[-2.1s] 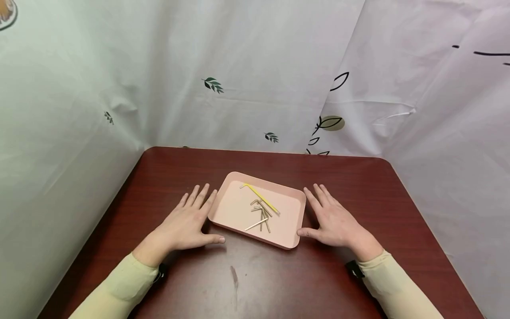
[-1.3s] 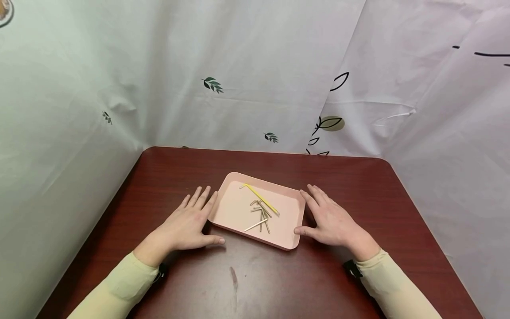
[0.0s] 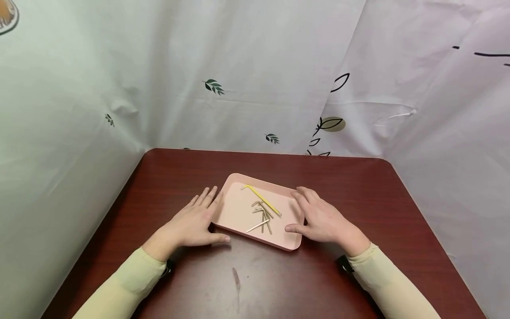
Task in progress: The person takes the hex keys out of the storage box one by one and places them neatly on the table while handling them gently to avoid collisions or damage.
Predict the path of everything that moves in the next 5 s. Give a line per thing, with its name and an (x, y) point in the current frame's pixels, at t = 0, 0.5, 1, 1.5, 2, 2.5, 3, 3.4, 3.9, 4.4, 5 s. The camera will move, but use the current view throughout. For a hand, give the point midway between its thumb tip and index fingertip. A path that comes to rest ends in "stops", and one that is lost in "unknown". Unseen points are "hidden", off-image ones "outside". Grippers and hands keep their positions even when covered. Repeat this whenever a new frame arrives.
right hand: (286, 211) (281, 211) (277, 213) (275, 214) (270, 213) (267, 210) (263, 208) (261, 206) (258, 206) stops

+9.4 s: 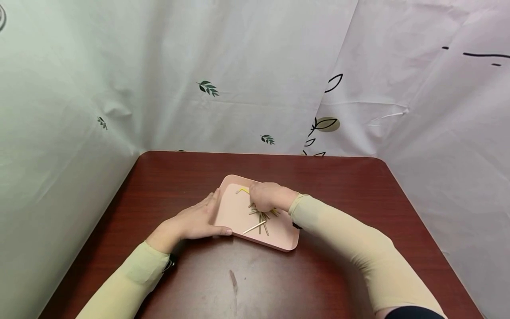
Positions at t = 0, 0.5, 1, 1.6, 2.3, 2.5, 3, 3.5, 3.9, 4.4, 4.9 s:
long yellow hex key: (258, 201) (260, 201) (261, 201) (263, 197) (267, 193) (269, 193) (273, 193) (275, 192) (278, 190) (284, 188) (291, 187)
right hand: (252, 202) (253, 202) (254, 203) (253, 191) (259, 189) (262, 191) (269, 193) (270, 194) (273, 192) (280, 189) (288, 189)

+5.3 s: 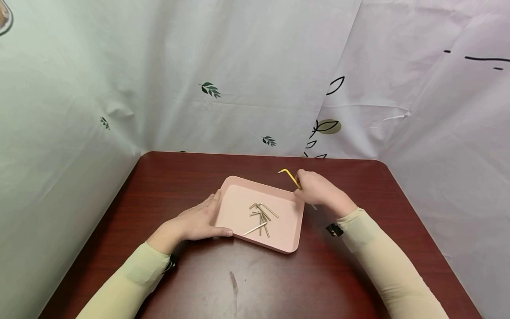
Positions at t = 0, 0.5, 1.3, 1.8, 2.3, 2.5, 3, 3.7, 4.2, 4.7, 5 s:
long yellow hex key: (300, 188) (308, 188) (317, 191) (320, 194) (324, 196) (326, 196) (328, 198) stops
right hand: (297, 189) (305, 189) (315, 192) (319, 195) (323, 197) (325, 198) stops

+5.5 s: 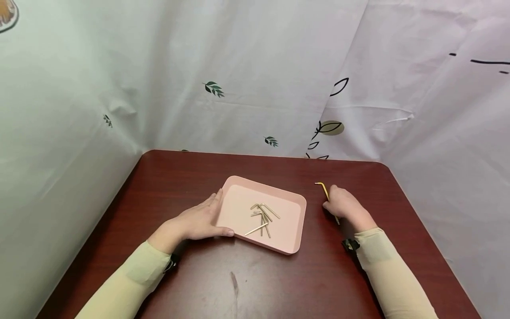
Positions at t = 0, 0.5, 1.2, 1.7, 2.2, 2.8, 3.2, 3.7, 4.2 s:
right hand: (329, 202) (329, 202) (328, 203) (326, 203) (320, 201) (314, 198) (311, 196) (301, 194) (295, 197)

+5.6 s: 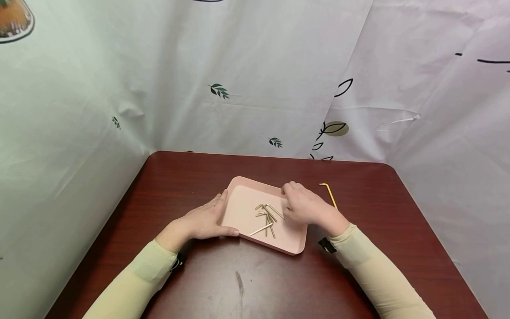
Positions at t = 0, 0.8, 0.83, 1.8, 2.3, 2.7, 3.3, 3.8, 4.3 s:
right hand: (283, 203) (278, 208) (278, 209) (277, 216) (276, 217) (275, 216) (273, 214) stops

